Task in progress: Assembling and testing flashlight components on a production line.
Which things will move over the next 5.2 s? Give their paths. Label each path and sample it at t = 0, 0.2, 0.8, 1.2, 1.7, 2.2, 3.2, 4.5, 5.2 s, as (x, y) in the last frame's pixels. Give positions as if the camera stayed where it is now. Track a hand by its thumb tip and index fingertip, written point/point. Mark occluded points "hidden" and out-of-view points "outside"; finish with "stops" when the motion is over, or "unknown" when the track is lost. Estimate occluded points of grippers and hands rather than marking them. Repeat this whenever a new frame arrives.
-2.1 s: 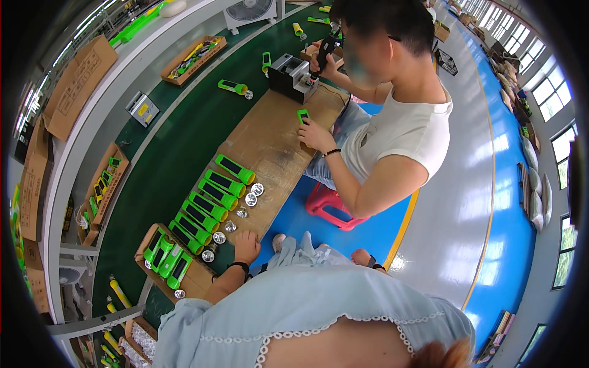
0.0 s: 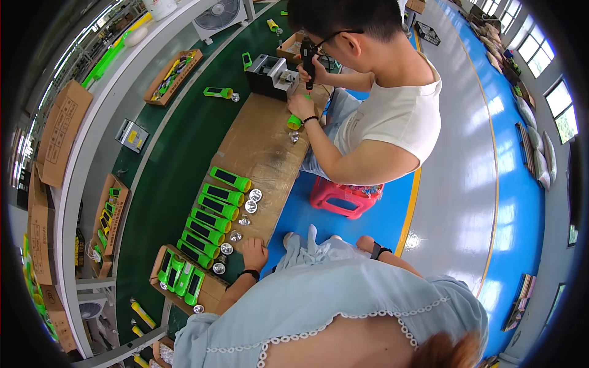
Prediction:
left hand: (263, 248)/(261, 245) (263, 248)/(261, 245) (264, 248)/(262, 245) (263, 248)/(261, 244) (263, 249)/(261, 245) (263, 249)/(260, 245) (261, 256)/(256, 258) (264, 253)/(259, 255) (304, 260)/(297, 265)
right hand: (358, 248)/(359, 249) (356, 247)/(358, 249) (356, 245)/(358, 248) (354, 244)/(355, 245) (354, 242)/(355, 247) (357, 246)/(360, 250) (363, 230)/(365, 236) (369, 236)/(375, 242) (355, 244)/(359, 243)

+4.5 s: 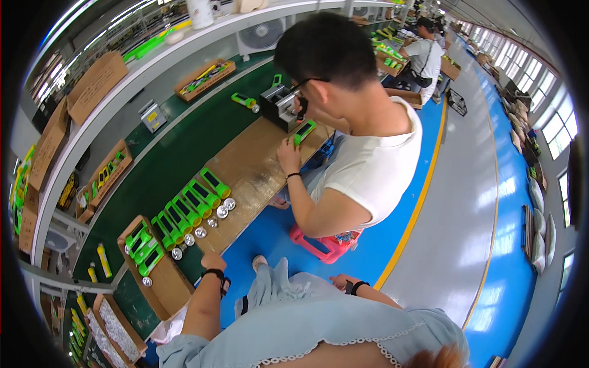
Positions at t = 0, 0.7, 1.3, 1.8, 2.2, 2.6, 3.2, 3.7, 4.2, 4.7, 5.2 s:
left hand: (225, 258)/(221, 258) (260, 280)/(253, 282) (256, 276)/(249, 277) (274, 282)/(271, 281) (259, 281)/(256, 280) (240, 268)/(235, 267) (228, 256)/(228, 252) (230, 256)/(231, 254) stops
right hand: (331, 280)/(336, 288) (317, 284)/(322, 284) (320, 279)/(325, 280) (297, 291)/(298, 287) (294, 287)/(295, 286) (282, 287)/(284, 287) (289, 282)/(293, 285) (288, 281)/(295, 285) (285, 280)/(291, 283) (283, 283)/(288, 284) (283, 286)/(289, 286)

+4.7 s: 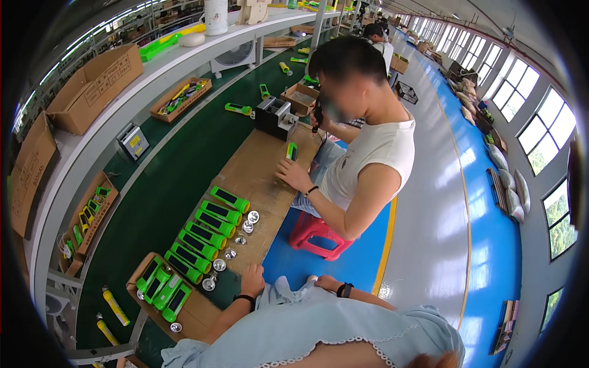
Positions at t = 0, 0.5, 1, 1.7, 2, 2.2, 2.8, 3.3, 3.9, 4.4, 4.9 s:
left hand: (261, 276)/(262, 272) (262, 274)/(263, 271) (264, 274)/(263, 271) (264, 273)/(263, 269) (264, 272)/(264, 269) (264, 272)/(263, 270) (266, 271)/(265, 269) (267, 275)/(267, 272) (264, 272)/(265, 271) (262, 272)/(263, 269) (250, 274)/(247, 276)
right hand: (313, 283)/(316, 284) (314, 286)/(317, 285) (315, 288)/(317, 287) (316, 288)/(320, 288) (317, 291)/(320, 290) (318, 292)/(321, 292) (318, 291)/(321, 291) (312, 291)/(317, 290) (314, 289)/(318, 289) (316, 284)/(318, 284) (346, 283)/(349, 288)

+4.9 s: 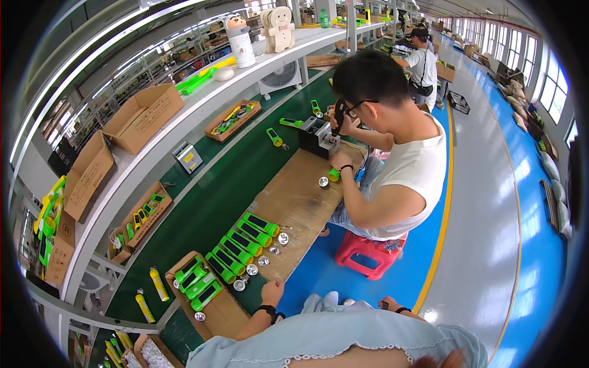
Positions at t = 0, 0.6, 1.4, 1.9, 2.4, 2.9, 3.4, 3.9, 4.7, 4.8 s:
left hand: (283, 282)/(279, 284) (256, 276)/(263, 282) (233, 288)/(241, 288) (237, 286)/(237, 282) (234, 285)/(235, 284) (227, 283)/(232, 282) (226, 279)/(230, 278) (227, 282)/(232, 280) (233, 287)/(235, 285) (232, 286)/(234, 283)
right hand: (377, 304)/(379, 310) (368, 308)/(370, 310) (372, 311)/(373, 313) (373, 310)/(376, 313) (374, 299)/(375, 309) (386, 293)/(360, 265) (382, 319)/(357, 291) (377, 338)/(372, 340) (396, 327)/(394, 334) (392, 322)/(392, 330)

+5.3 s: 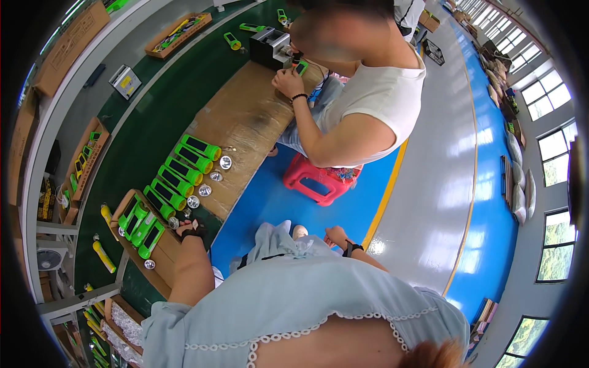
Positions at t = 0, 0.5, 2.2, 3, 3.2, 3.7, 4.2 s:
left hand: (179, 223)/(180, 220) (179, 226)/(179, 222) (188, 220)/(191, 216) (188, 218)/(190, 215) (187, 221)/(189, 217) (189, 241)/(186, 246) (201, 241)/(204, 247)
right hand: (327, 231)/(326, 241) (331, 232)/(329, 242) (326, 224)/(328, 227) (329, 231)/(330, 233) (325, 230)/(328, 233) (329, 232)/(331, 233) (329, 229)/(333, 230)

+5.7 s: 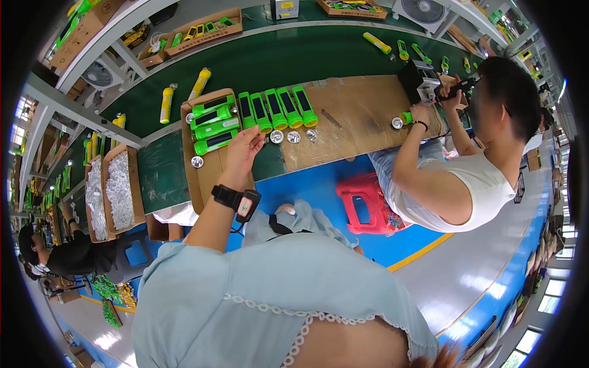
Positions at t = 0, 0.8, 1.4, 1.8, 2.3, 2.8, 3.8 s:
yellow flashlight: (200, 85) (200, 85) (200, 85) (200, 85) (200, 85) (200, 79) (184, 82)
yellow flashlight: (167, 105) (167, 105) (167, 105) (167, 105) (167, 105) (167, 105) (171, 80)
left hand: (253, 129)/(257, 130) (225, 170)/(226, 176) (227, 170)/(228, 173) (228, 169)/(230, 174) (227, 173)/(229, 178) (199, 95)/(193, 97) (186, 98)/(177, 96)
right hand: (345, 246)/(345, 250) (342, 229)/(343, 232) (340, 224)/(341, 228) (340, 222)/(341, 226) (340, 228)/(340, 232) (321, 219)/(320, 223) (326, 229)/(325, 233)

